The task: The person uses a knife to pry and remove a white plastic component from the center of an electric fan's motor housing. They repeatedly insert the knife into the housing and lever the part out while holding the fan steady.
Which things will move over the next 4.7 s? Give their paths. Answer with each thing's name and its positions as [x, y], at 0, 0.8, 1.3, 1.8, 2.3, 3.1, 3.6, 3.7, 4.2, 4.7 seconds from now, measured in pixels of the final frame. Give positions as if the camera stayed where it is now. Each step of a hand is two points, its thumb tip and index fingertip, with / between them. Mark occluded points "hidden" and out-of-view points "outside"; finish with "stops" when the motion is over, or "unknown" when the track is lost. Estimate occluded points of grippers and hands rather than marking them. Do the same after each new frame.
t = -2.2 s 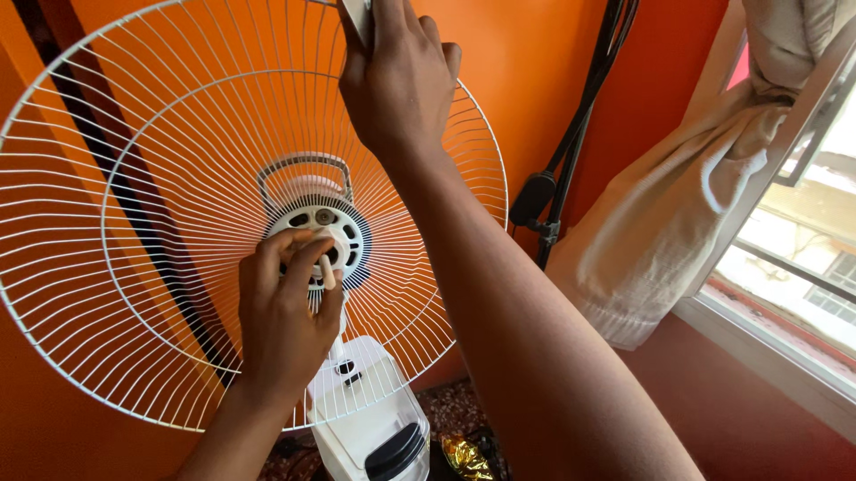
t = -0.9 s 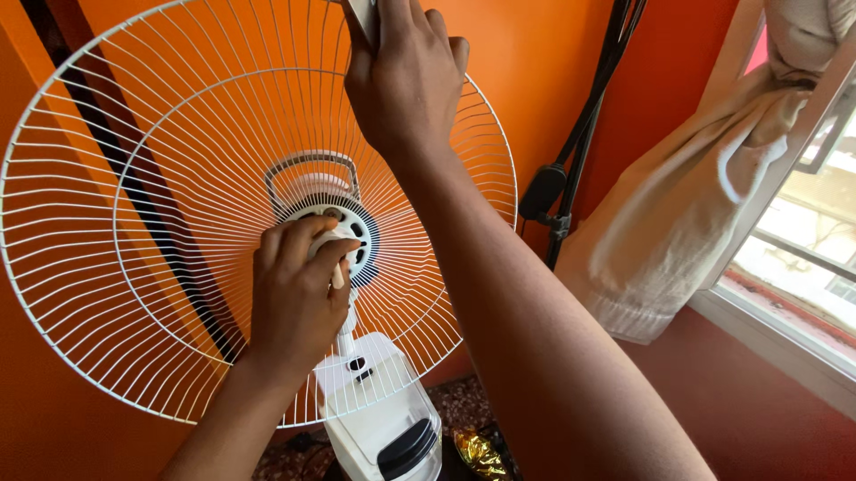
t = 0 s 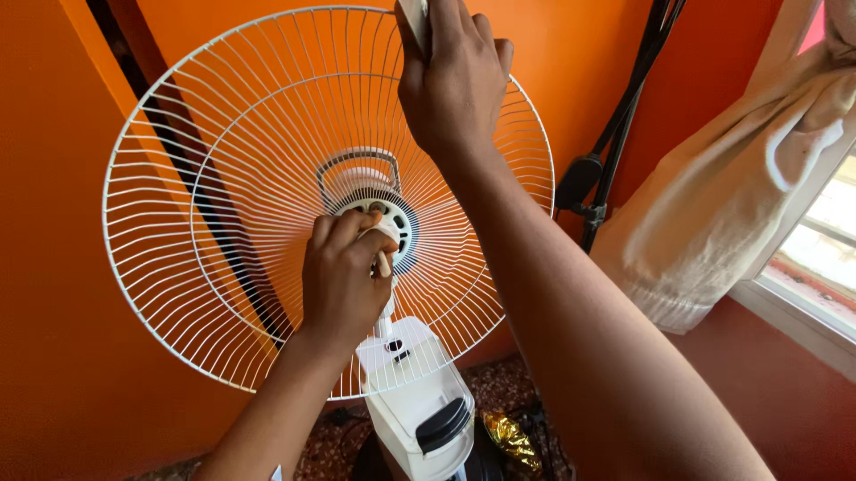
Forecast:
knife with pale handle: [415, 19] outside [417, 16] [418, 24] [426, 41] [427, 49] hidden hidden hidden [425, 55]
left hand: [387, 265]/[389, 245] [387, 255]/[388, 243] [392, 270]/[375, 228] [377, 256]/[352, 228] [374, 260]/[344, 254] [370, 267]/[345, 236] [359, 265]/[371, 241] [371, 261]/[368, 236] [376, 266]/[344, 253] [379, 281]/[372, 239]
right hand: [414, 30]/[424, 4] [419, 31]/[431, 30] [415, 32]/[427, 41] [412, 31]/[425, 45] [417, 38]/[419, 28] [413, 34]/[418, 38] [412, 46]/[415, 58] [414, 45]/[416, 59] [414, 39]/[414, 46] [413, 40]/[414, 44]

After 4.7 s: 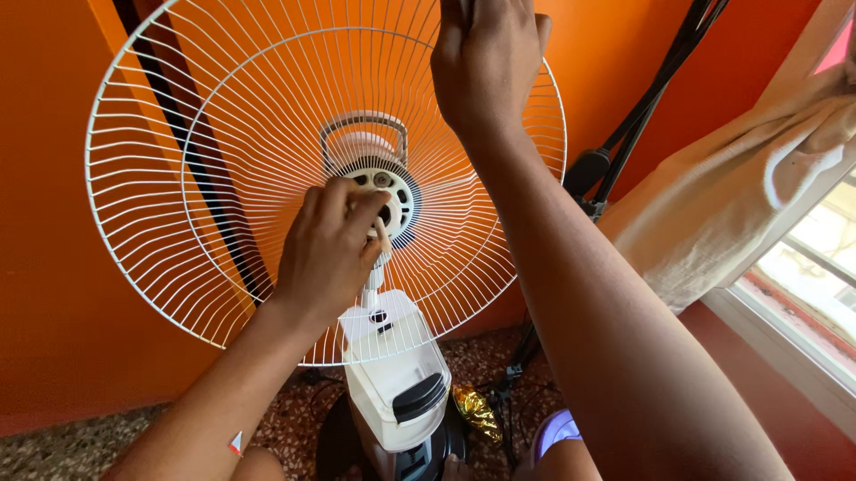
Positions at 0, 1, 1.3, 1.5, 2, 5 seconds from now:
left hand: [382, 247]/[380, 203] [387, 241]/[386, 196] [388, 233]/[391, 193] [380, 242]/[401, 208] [383, 239]/[369, 199] [370, 216]/[390, 185]

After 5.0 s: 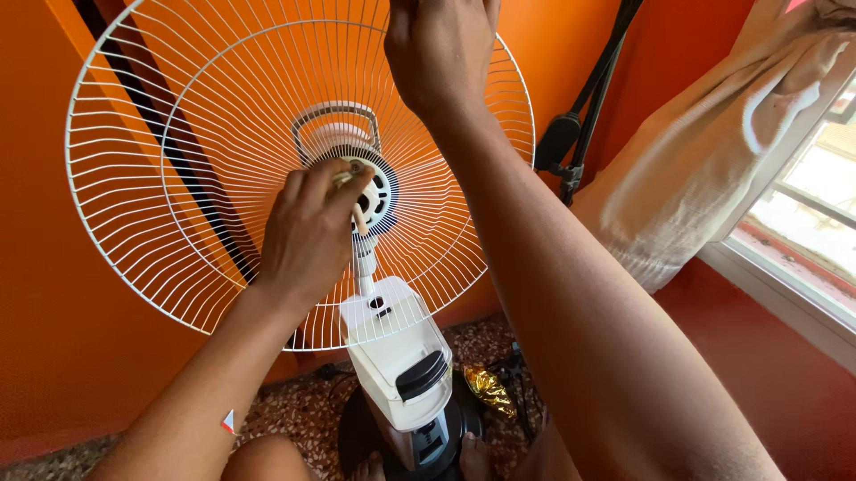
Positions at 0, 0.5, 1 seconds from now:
left hand: [347, 209]/[362, 176] [356, 222]/[333, 195] [357, 225]/[361, 185]

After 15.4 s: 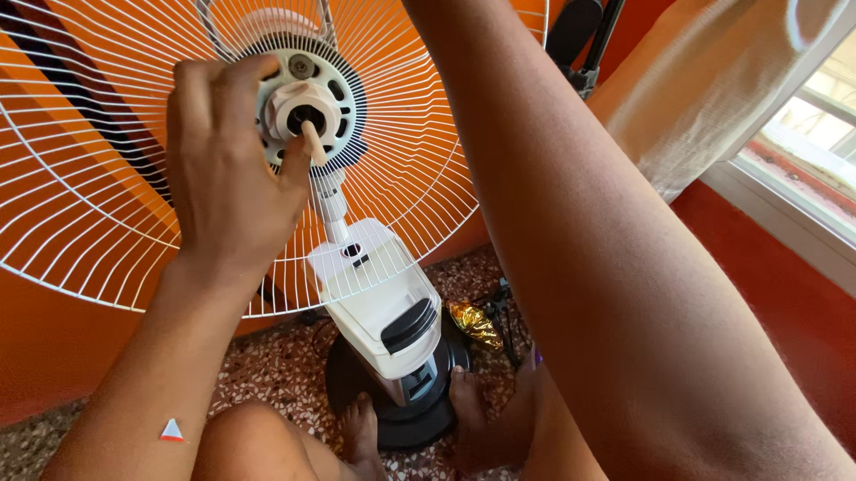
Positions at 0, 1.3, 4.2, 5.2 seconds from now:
white plastic lock nut: [304, 114] [302, 112] [323, 127] [315, 123]
left hand: [307, 136]/[267, 73] [322, 159]/[267, 109] [340, 154]/[323, 122] [314, 156]/[316, 123]

